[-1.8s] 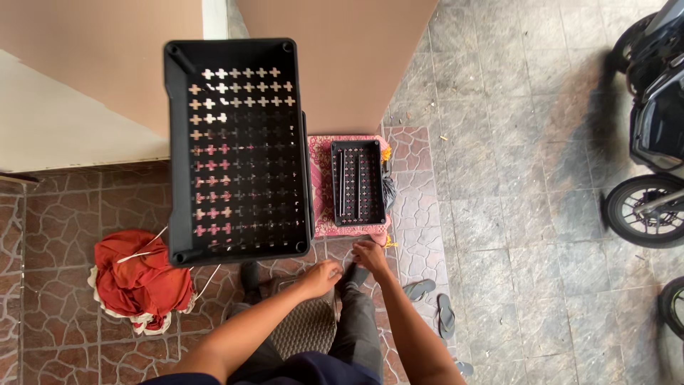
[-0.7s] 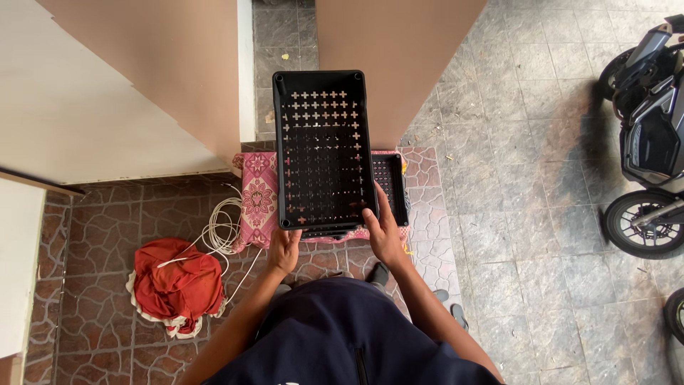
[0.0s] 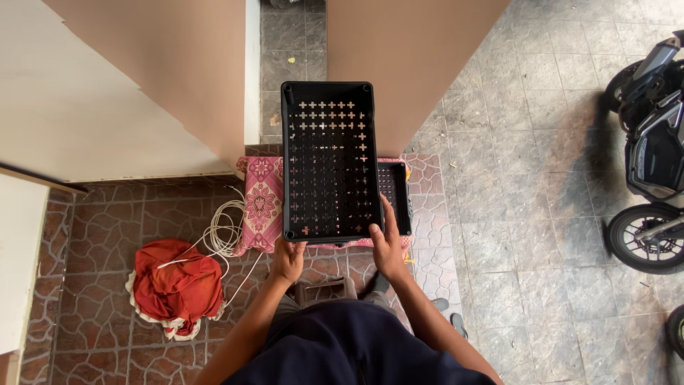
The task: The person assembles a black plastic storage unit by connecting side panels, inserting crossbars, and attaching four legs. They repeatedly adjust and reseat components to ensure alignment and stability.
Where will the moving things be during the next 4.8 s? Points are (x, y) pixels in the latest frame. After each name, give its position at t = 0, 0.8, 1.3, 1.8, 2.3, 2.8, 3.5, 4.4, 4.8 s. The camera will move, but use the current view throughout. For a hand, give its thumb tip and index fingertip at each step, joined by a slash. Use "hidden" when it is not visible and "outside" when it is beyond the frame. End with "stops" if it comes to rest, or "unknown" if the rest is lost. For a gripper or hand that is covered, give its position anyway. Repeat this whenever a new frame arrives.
black wheeled storage rack: (331, 184) (328, 183) (335, 213) (333, 232) (328, 218) (318, 238) (261, 261) (280, 239) (286, 234)
black perforated plastic basket: (331, 161) (329, 162) (338, 183) (336, 183) (331, 161) (378, 183) (363, 236) (372, 238) (377, 232)
left hand: (303, 236)/(306, 230) (298, 235)/(303, 230) (299, 255)/(307, 250) (297, 258)/(311, 256) (294, 249)/(302, 244) (285, 241)/(282, 227) (296, 223)/(300, 214) (320, 225)/(307, 199) (321, 225)/(312, 202)
right hand: (372, 225)/(381, 195) (380, 237)/(383, 200) (383, 248)/(371, 244) (369, 257)/(356, 251) (366, 241)/(355, 243) (360, 257)/(357, 248) (378, 253)/(374, 264) (387, 247)/(382, 255) (394, 239)/(391, 250)

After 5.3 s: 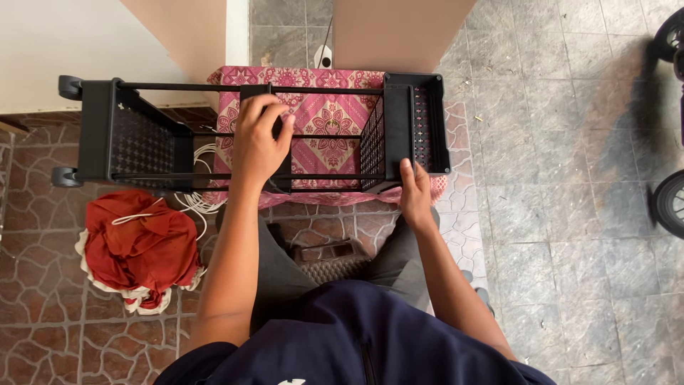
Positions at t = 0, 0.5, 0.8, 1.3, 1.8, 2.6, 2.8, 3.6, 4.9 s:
black wheeled storage rack: (251, 137) (250, 144) (251, 152) (253, 144) (252, 149) (251, 149) (251, 149) (249, 164) (252, 172)
black perforated plastic basket: (390, 138) (389, 144) (389, 146) (390, 139) (387, 141) (387, 141) (386, 139) (386, 156) (388, 167)
left hand: (292, 118)/(284, 111) (387, 195)/(375, 187) (383, 194)/(372, 191) (384, 187)/(373, 186) (385, 188)/(375, 184) (387, 191)/(369, 189) (386, 191)/(368, 189) (349, 125)/(353, 113) (376, 141)/(366, 126)
right hand: (407, 158)/(402, 175) (403, 168)/(401, 188) (404, 171)/(396, 188) (406, 167)/(403, 187) (405, 165)/(404, 185) (407, 164)/(403, 184) (407, 163)/(402, 183) (398, 179)/(392, 190) (391, 157)/(391, 153)

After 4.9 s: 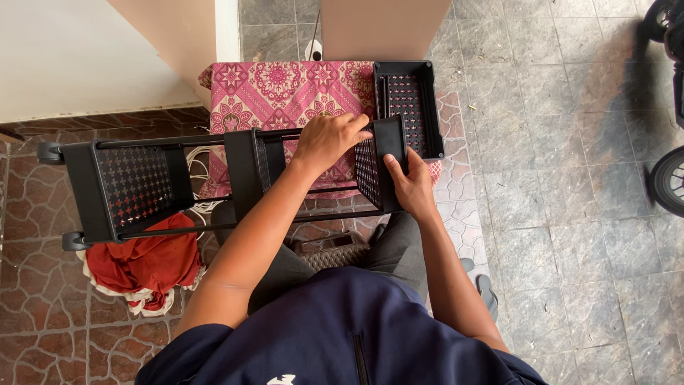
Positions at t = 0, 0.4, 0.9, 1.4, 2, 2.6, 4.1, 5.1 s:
black wheeled storage rack: (244, 176) (243, 176) (242, 178) (241, 166) (244, 155) (244, 149) (249, 137) (251, 166)
black perforated plastic basket: (384, 165) (386, 163) (385, 164) (385, 151) (387, 144) (386, 140) (394, 130) (379, 162)
left hand: (371, 138)/(360, 123) (377, 131)/(353, 125) (361, 124)/(351, 131) (362, 113)/(350, 108) (309, 139)/(301, 107) (247, 179)/(248, 169) (278, 186)/(251, 175) (263, 170)/(238, 162)
right hand: (387, 155)/(387, 150) (389, 154)/(390, 149) (387, 155)/(390, 149) (361, 180)/(414, 139) (360, 175)/(389, 146) (370, 163)/(396, 135) (387, 161)/(398, 150) (367, 185)/(398, 155)

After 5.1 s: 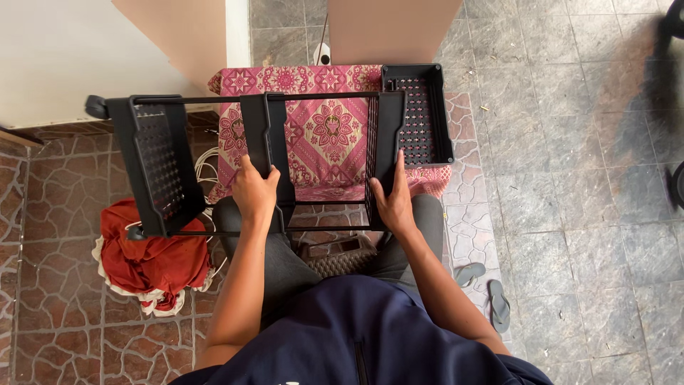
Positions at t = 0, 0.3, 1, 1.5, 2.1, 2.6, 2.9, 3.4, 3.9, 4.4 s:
black wheeled storage rack: (262, 160) (267, 159) (265, 144) (265, 129) (256, 142) (254, 133) (250, 128) (249, 126) (240, 125) (234, 125)
black perforated plastic basket: (386, 158) (385, 160) (380, 139) (390, 135) (389, 134) (391, 131) (390, 128) (386, 129) (386, 122) (376, 125)
left hand: (272, 166)/(249, 158) (275, 162)/(250, 151) (325, 210)/(319, 201) (333, 171)/(321, 165) (324, 137)/(311, 135) (326, 130)/(313, 129) (325, 127)/(306, 133) (322, 119)/(309, 123) (318, 108)/(301, 113) (313, 99)/(289, 112)
right hand: (373, 180)/(404, 151) (371, 191)/(397, 164) (378, 167)/(394, 148) (410, 159)/(415, 137) (403, 151)/(401, 161) (404, 147)/(406, 166) (405, 150)/(405, 170) (402, 150)/(403, 169) (405, 132)/(401, 141) (395, 127)/(393, 143)

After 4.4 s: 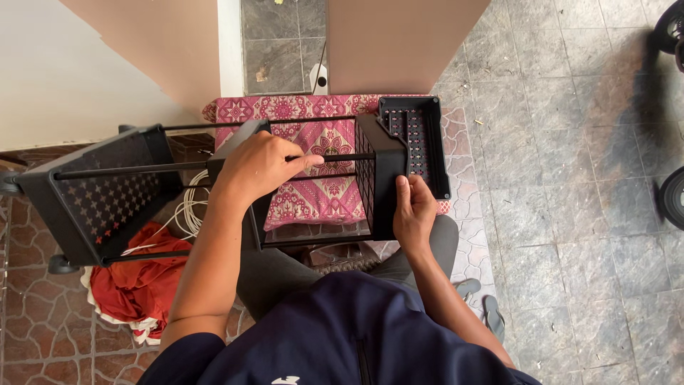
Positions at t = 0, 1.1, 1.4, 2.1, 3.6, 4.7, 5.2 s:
black wheeled storage rack: (235, 184) (238, 184) (240, 182) (239, 183) (242, 163) (243, 150) (240, 152)
black perforated plastic basket: (382, 174) (382, 177) (383, 177) (384, 178) (386, 154) (384, 145) (383, 147)
left hand: (318, 160)/(293, 169) (370, 154)/(368, 132) (370, 150)/(369, 130) (372, 150)/(367, 134) (376, 209)/(366, 204) (360, 187)/(365, 180) (359, 190)/(367, 179)
right hand: (401, 178)/(399, 193) (396, 186)/(395, 202) (396, 186)/(395, 203) (399, 187)/(391, 199) (399, 175)/(391, 180) (399, 158)/(392, 171) (399, 161)/(394, 178)

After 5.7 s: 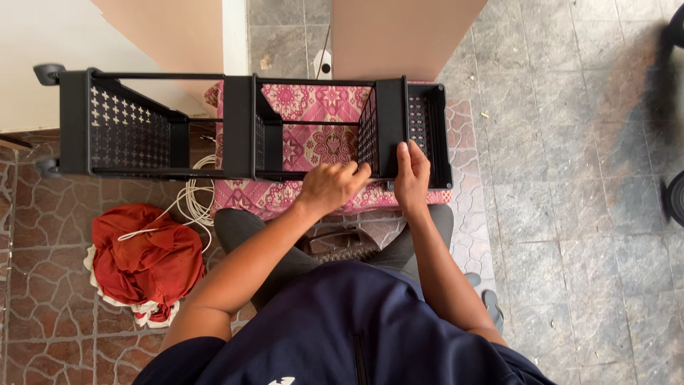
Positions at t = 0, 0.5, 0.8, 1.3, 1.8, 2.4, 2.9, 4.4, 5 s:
black wheeled storage rack: (242, 128) (241, 129) (240, 137) (240, 144) (240, 146) (239, 151) (236, 138) (232, 116) (234, 112)
black perforated plastic basket: (386, 128) (387, 131) (385, 138) (384, 146) (385, 146) (391, 144) (385, 132) (421, 126) (423, 127)
left hand: (374, 179)/(365, 167) (374, 112)/(366, 71) (372, 121)/(355, 93) (374, 126)/(345, 107) (371, 126)/(346, 105) (373, 115)/(341, 117) (357, 94)/(348, 88) (341, 67)/(342, 58) (341, 67)/(340, 58)
right hand: (402, 142)/(394, 153) (401, 148)/(392, 155) (398, 157)/(394, 166) (399, 166)/(396, 176) (398, 163)/(393, 160) (396, 151)/(394, 165) (394, 135)/(402, 157) (429, 184)/(427, 170) (427, 183)/(425, 178)

